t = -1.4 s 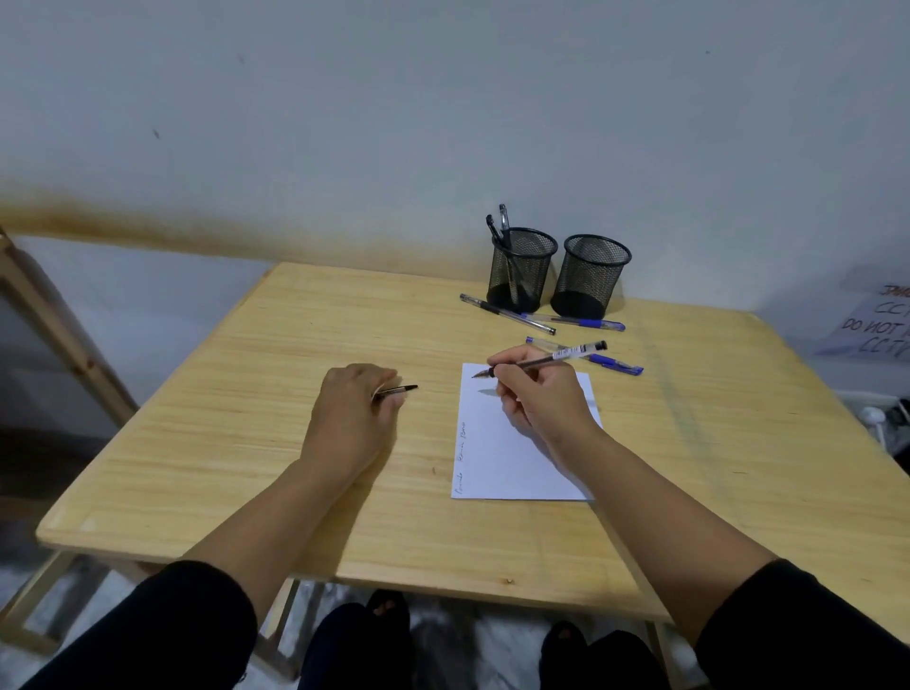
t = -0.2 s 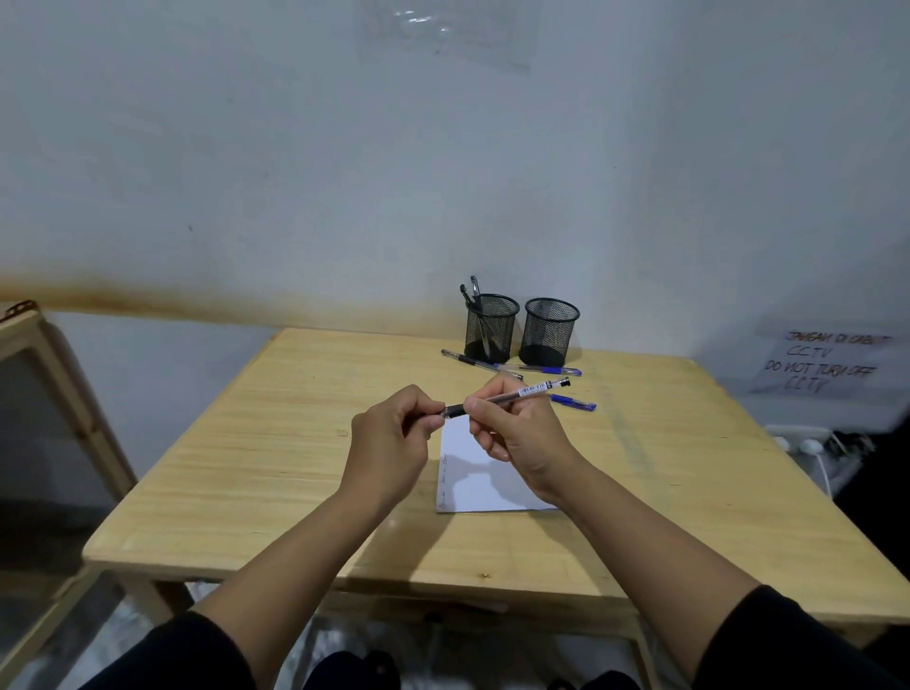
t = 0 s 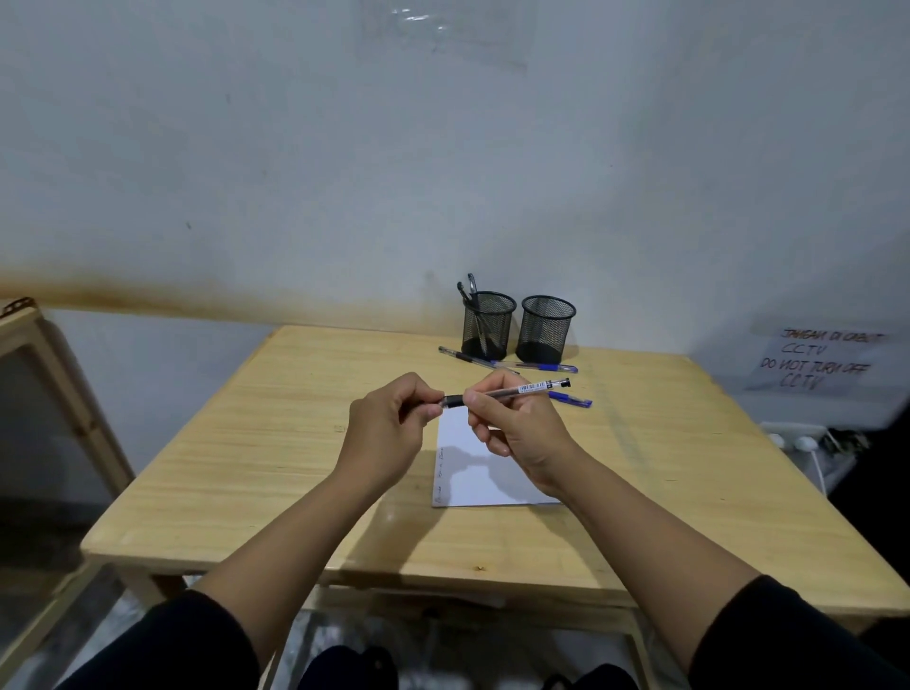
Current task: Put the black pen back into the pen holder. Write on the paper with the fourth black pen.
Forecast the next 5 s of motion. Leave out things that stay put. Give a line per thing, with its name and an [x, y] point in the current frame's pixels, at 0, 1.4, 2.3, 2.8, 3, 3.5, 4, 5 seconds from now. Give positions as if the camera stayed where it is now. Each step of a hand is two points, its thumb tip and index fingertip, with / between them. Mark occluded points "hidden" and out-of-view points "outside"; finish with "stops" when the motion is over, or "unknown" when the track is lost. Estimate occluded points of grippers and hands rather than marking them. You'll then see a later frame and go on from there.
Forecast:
black pen with white label: [505, 393] [497, 260] [480, 318] stops
black pen cap: [434, 404] [495, 225] hidden hidden hidden hidden hidden hidden
black pen with clear barrel: [479, 361] [479, 361] [484, 358] [483, 346] [499, 329] [556, 358] [513, 399] [474, 394]
black pen cap: [448, 351] hidden [453, 354] [445, 351] [453, 340] [364, 387] [399, 418] [398, 417]
left hand: [432, 406]/[439, 406] [488, 304]/[472, 283] [455, 357]/[456, 340] [448, 349]/[451, 348] [459, 338]/[463, 337] [361, 383]/[366, 385] [412, 420]/[408, 410] [440, 454]/[434, 440]
right hand: [465, 399]/[474, 401] [493, 256]/[494, 257] [501, 354]/[501, 353] [499, 345]/[499, 346] [491, 327]/[493, 329] [524, 354]/[529, 366] [478, 420]/[468, 414] [452, 416]/[448, 424]

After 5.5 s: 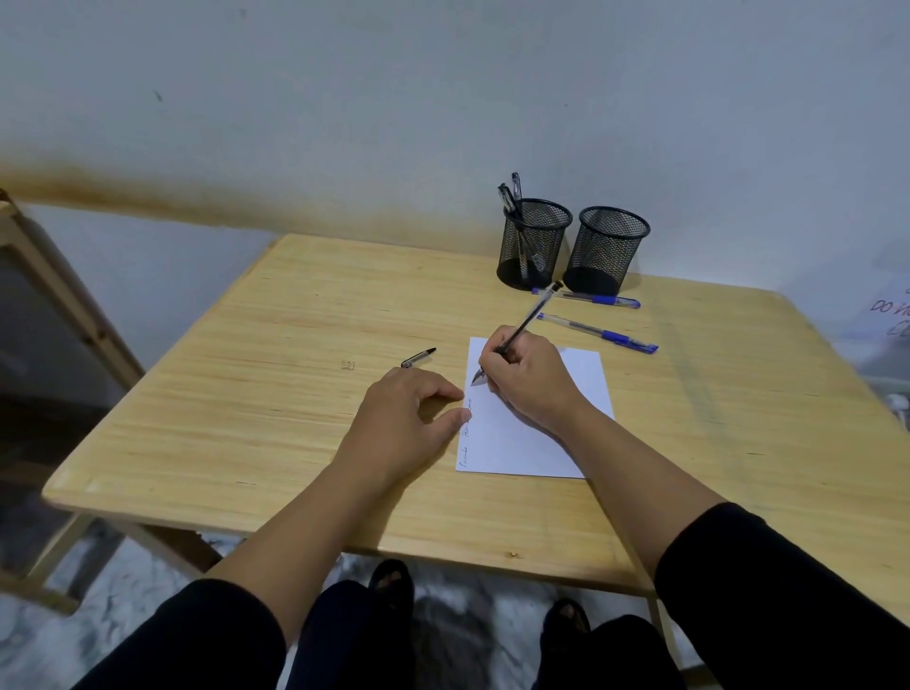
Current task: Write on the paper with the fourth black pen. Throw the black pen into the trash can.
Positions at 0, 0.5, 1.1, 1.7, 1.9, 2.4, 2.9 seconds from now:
black pen with clear barrel: [518, 331] [517, 331] [521, 328] [530, 316] [532, 307] [547, 322] [468, 361]
black pen cap: [418, 357] [418, 357] [418, 357] [433, 343] [444, 334] [461, 348] [392, 326]
left hand: [468, 407]/[462, 389] [467, 407]/[463, 387] [467, 407]/[463, 388] [416, 342]/[424, 344] [430, 333]/[442, 332] [448, 338]/[468, 344] [383, 325]/[399, 320]
right hand: [486, 359]/[481, 366] [487, 353]/[481, 362] [488, 350]/[483, 356] [505, 318]/[500, 319] [507, 308]/[511, 313] [508, 325]/[514, 333] [504, 352]/[483, 351]

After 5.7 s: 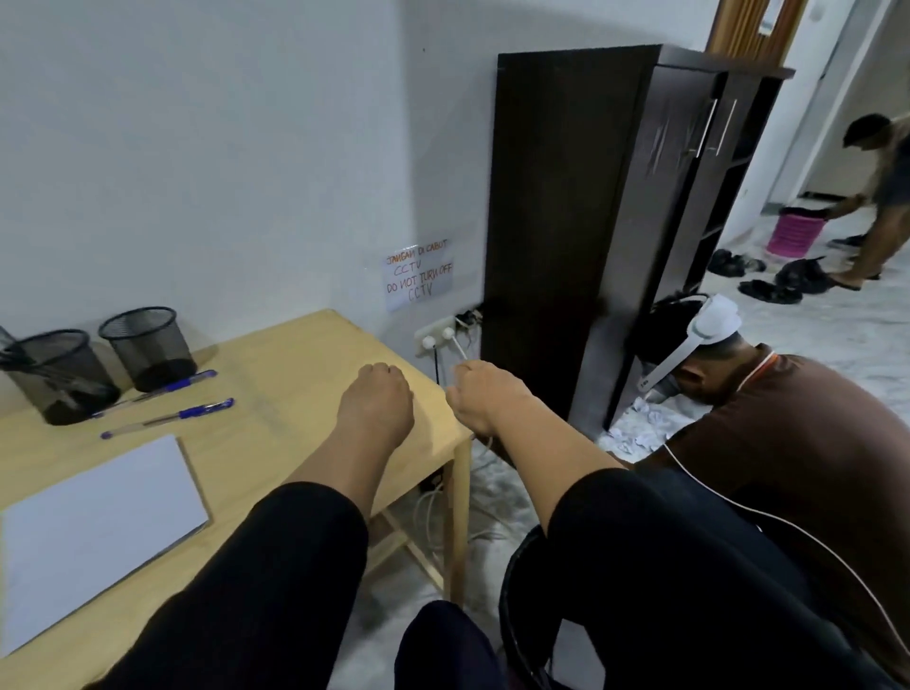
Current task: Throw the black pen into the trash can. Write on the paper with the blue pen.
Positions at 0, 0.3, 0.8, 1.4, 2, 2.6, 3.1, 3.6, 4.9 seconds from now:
blue pen with clear barrel: [169, 418] [169, 418] [169, 418] [170, 424] [64, 375] [27, 443] [16, 447] [120, 463] [47, 468]
blue pen cap: [219, 405] [219, 405] [214, 408] [209, 411] [61, 314] outside outside outside outside
left hand: [408, 380]/[389, 370] [277, 358]/[257, 344] [37, 414]/[45, 407] [113, 428]/[126, 427] [24, 393]/[25, 387] outside outside outside [4, 578]/outside
right hand: [450, 385]/[460, 380] [329, 354]/[345, 338] [145, 398]/[158, 380] [190, 408]/[197, 403] [42, 359]/[33, 369] outside outside [69, 455]/[44, 431] [12, 518]/[4, 528]

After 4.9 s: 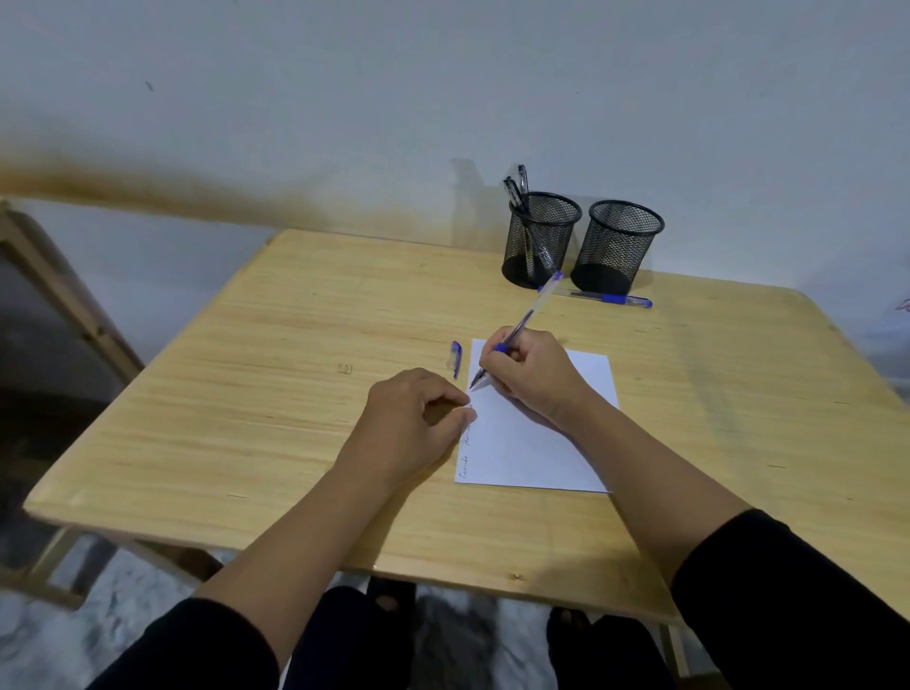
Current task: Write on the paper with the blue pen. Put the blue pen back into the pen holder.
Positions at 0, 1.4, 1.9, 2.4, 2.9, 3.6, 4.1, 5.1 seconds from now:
blue pen with clear barrel: [518, 329] [518, 328] [518, 329] [519, 327] [561, 312] [572, 304] [574, 301] [586, 329]
blue pen cap: [455, 357] [455, 357] [455, 357] [455, 357] [455, 346] [456, 312] [479, 301] [567, 249]
left hand: [471, 410]/[468, 399] [474, 411]/[471, 398] [472, 410]/[469, 398] [473, 410]/[470, 397] [465, 348]/[456, 334] [448, 301]/[451, 283] [482, 290]/[483, 275] [569, 242]/[568, 219]
right hand: [486, 358]/[481, 364] [485, 355]/[478, 363] [486, 356]/[479, 362] [485, 352]/[481, 358] [524, 320]/[507, 324] [527, 308]/[526, 305] [531, 301]/[529, 304] [572, 294]/[562, 301]

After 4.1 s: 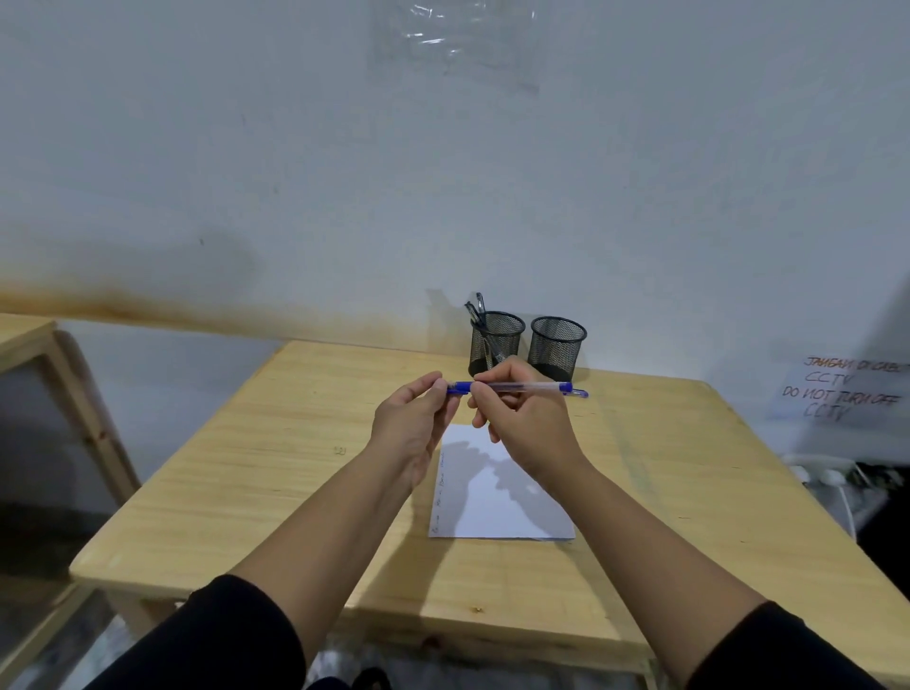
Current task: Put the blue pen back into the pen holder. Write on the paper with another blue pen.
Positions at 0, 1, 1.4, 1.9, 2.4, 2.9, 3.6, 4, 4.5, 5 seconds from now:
blue pen with clear barrel: [505, 387] [515, 407] [609, 298] [581, 331] [565, 341] stops
blue pen cap: [442, 390] [500, 353] [624, 258] [603, 304] [588, 321] stops
blue pen with clear barrel: [573, 391] [573, 391] [573, 391] [573, 391] [573, 391] [547, 391] [558, 394] [480, 375] [504, 384] [584, 395]
blue pen cap: [580, 393] [580, 393] [580, 393] [580, 393] [580, 393] [578, 390] [530, 341] [425, 367] [441, 383] [336, 374]
left hand: [444, 381]/[445, 371] [501, 349]/[500, 334] [565, 331]/[540, 323] [565, 346]/[528, 333] [550, 363]/[532, 345] [541, 390]/[542, 386] [533, 340]/[527, 332] [426, 364]/[430, 354] [441, 385]/[448, 374] [331, 377]/[338, 370]
right hand: [476, 387]/[475, 390] [506, 383]/[501, 388] [609, 283]/[610, 287] [583, 318]/[587, 323] [586, 365]/[583, 362] [575, 391]/[574, 390] [540, 362]/[535, 368] [506, 380]/[503, 380] [480, 378]/[474, 383] [546, 383]/[545, 392]

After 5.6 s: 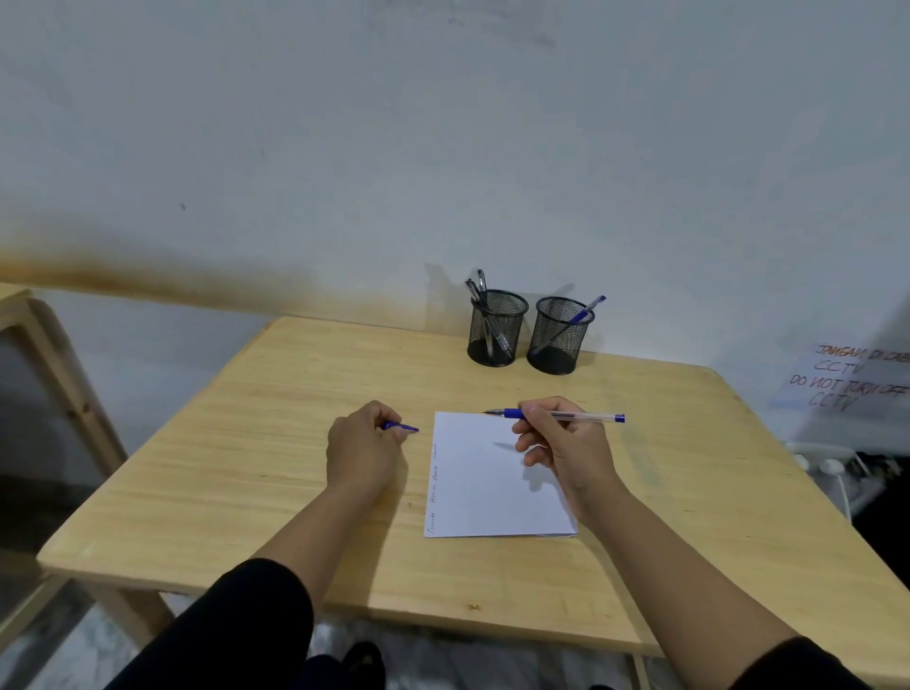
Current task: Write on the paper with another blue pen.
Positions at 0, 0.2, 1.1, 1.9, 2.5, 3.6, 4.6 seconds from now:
blue pen with clear barrel: [556, 415] [551, 419] [473, 375] [468, 385] [471, 384] [475, 383] [503, 369]
left hand: [401, 426]/[401, 423] [398, 425]/[401, 425] [445, 457]/[437, 441] [446, 456]/[437, 442] [445, 457]/[436, 445] [445, 456]/[436, 444] [398, 424]/[396, 410]
right hand: [522, 406]/[516, 410] [520, 409]/[511, 411] [450, 397]/[453, 405] [447, 413]/[445, 420] [449, 411]/[447, 416] [449, 410]/[447, 412] [474, 385]/[464, 387]

